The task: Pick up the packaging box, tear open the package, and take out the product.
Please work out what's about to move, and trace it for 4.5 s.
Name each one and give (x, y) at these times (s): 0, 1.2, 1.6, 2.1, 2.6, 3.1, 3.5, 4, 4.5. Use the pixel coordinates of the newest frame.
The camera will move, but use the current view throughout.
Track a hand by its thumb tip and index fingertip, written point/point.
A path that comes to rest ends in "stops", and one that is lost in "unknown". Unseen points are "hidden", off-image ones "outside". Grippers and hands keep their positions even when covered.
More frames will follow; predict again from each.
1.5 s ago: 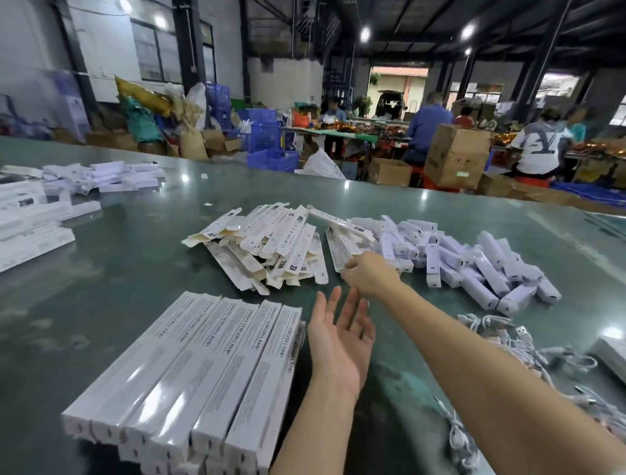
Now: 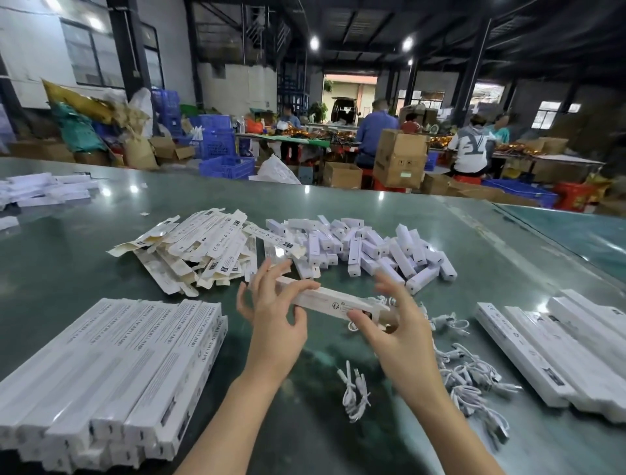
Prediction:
long white packaging box: (331, 302) (319, 294) (351, 289) (349, 333) (303, 283) (301, 290) (294, 286) stops
left hand: (295, 310)/(317, 285) (317, 291)/(318, 284) (282, 273)/(321, 296) (325, 307)/(355, 346) (316, 298)/(328, 295) (322, 301)/(333, 298) (319, 301)/(328, 291) stops
right hand: (347, 312)/(372, 267) (352, 304)/(357, 288) (390, 291)/(380, 289) (389, 294)/(390, 273) (328, 324)/(340, 308) (341, 328)/(345, 321) (334, 328)/(340, 318) (341, 318)/(339, 304) (340, 320)/(338, 310)

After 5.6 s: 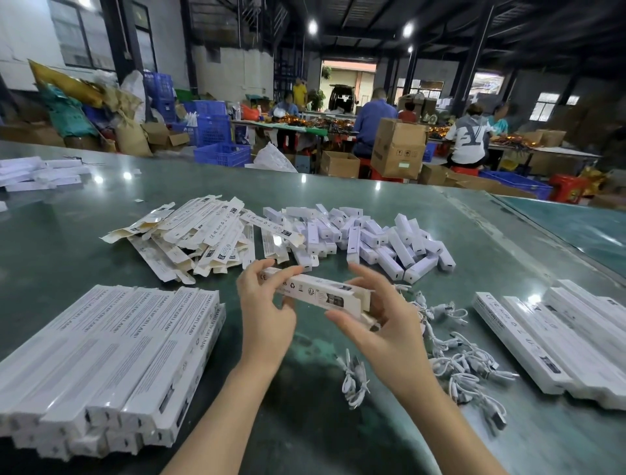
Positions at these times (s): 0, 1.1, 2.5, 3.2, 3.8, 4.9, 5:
long white packaging box: (316, 292) (289, 267) (264, 269) (271, 266) (285, 269) (288, 272) (289, 273)
white stick-shaped power bank: (388, 263) (388, 263) (394, 259) (361, 292) (345, 291) hidden hidden
left hand: (286, 299)/(304, 265) (300, 273)/(298, 285) (291, 269)/(277, 278) (296, 269)/(289, 278) (313, 275)/(310, 280) (305, 274)/(301, 283) (307, 273)/(302, 282)
right hand: (328, 312)/(345, 267) (327, 318)/(322, 307) (395, 246)/(402, 249) (380, 282)/(375, 282) (354, 287)/(363, 289) (353, 317)/(378, 343) (346, 353)/(384, 369)

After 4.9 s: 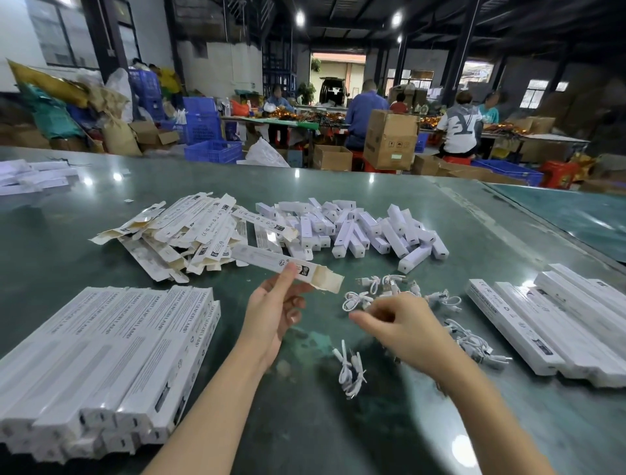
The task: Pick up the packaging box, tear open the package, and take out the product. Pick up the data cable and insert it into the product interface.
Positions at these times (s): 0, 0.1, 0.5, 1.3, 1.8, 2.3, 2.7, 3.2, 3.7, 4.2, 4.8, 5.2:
long white packaging box: (282, 266) (282, 267) (282, 266) (283, 274) (284, 278) (272, 274) (282, 267) (298, 269) (300, 266) (301, 267) (294, 273) (300, 273)
bundled white USB cable: (344, 369) (344, 369) (350, 315) (335, 304) (342, 291) (367, 275) (323, 270) (339, 289) hidden hidden hidden hidden
left hand: (299, 268)/(295, 277) (300, 267)/(296, 276) (299, 266)/(299, 275) (303, 264)/(325, 283) (304, 270)/(323, 282) (292, 263)/(308, 267) (278, 259)/(297, 269) (312, 269)/(323, 279) (319, 271)/(330, 280) (319, 275)/(330, 274) stops
right hand: (348, 309)/(374, 333) (342, 344)/(380, 359) (342, 305)/(338, 306) (340, 283)/(317, 307) (350, 290)/(350, 291) (380, 275)/(376, 279) (338, 284)/(338, 288) (342, 292)/(343, 299) (344, 290)/(350, 299) (345, 297)/(349, 303) (338, 304)/(348, 282) (347, 292)/(350, 280)

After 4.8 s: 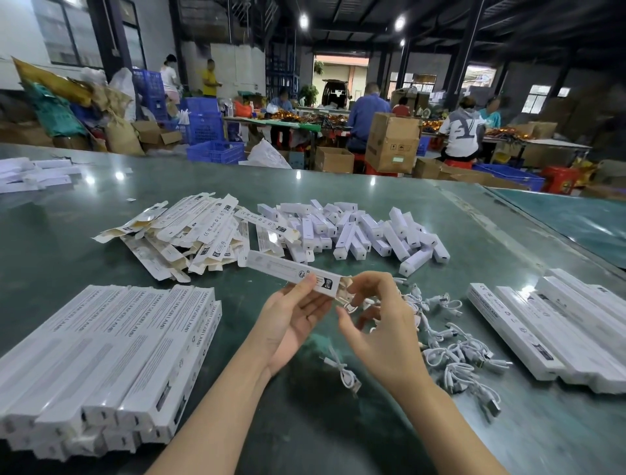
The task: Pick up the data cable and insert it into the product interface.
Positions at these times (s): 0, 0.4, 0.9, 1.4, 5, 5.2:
long white packaging box: (295, 274) (302, 274) (296, 277) (294, 275) (155, 340) (155, 340)
left hand: (316, 276)/(328, 275) (319, 276)/(332, 276) (319, 284)/(327, 275) (319, 282)/(326, 274) (250, 266)/(270, 264) (249, 267)/(267, 264)
right hand: (339, 306)/(349, 284) (349, 294)/(352, 282) (349, 295)/(349, 291) (343, 295)/(340, 279) (265, 225)/(266, 258) (261, 237)/(283, 247)

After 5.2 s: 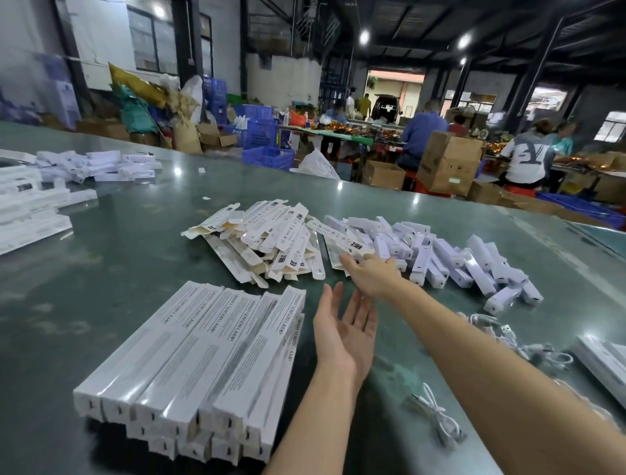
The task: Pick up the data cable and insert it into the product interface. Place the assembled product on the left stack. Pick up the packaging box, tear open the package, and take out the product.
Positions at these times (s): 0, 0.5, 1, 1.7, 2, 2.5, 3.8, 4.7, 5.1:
long white packaging box: (338, 238) (343, 236) (391, 277) (392, 300) (370, 288) (385, 285) (377, 286) stops
left hand: (335, 284)/(350, 283) (336, 283)/(351, 282) (329, 287)/(367, 281) (390, 286)/(398, 301) (391, 285)/(376, 270) (392, 344)/(421, 277) (402, 299)/(408, 297) stops
right hand: (341, 253)/(356, 264) (354, 261)/(363, 268) (509, 294)/(479, 295) (513, 309)/(490, 322) (486, 311)/(468, 316) (442, 311)/(420, 305) (433, 324)/(435, 323) (430, 319)/(417, 314) (438, 322)/(420, 317)

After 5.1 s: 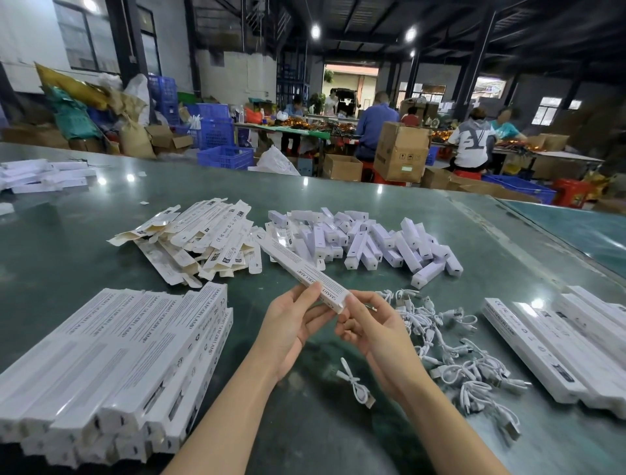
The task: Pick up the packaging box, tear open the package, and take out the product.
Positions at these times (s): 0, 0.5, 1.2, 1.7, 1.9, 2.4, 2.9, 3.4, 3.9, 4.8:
long white packaging box: (304, 271) (305, 271) (306, 272) (347, 283) (344, 277) (316, 274) (277, 270) (275, 271) (266, 270) (271, 267)
left hand: (321, 284)/(331, 279) (320, 284)/(332, 278) (322, 285)/(333, 281) (312, 300)/(320, 270) (313, 295)/(302, 258) (326, 286)/(318, 276) (296, 281)/(293, 280) (295, 275)/(293, 278) (289, 274)/(277, 277) (298, 274)/(280, 274)
right hand: (347, 298)/(337, 297) (343, 299)/(333, 283) (345, 302)/(333, 284) (346, 296)/(358, 256) (348, 291)/(364, 269) (321, 327)/(326, 283) (326, 318)/(324, 304) (315, 326)/(301, 305) (331, 303)/(322, 299) (350, 244)/(346, 231)

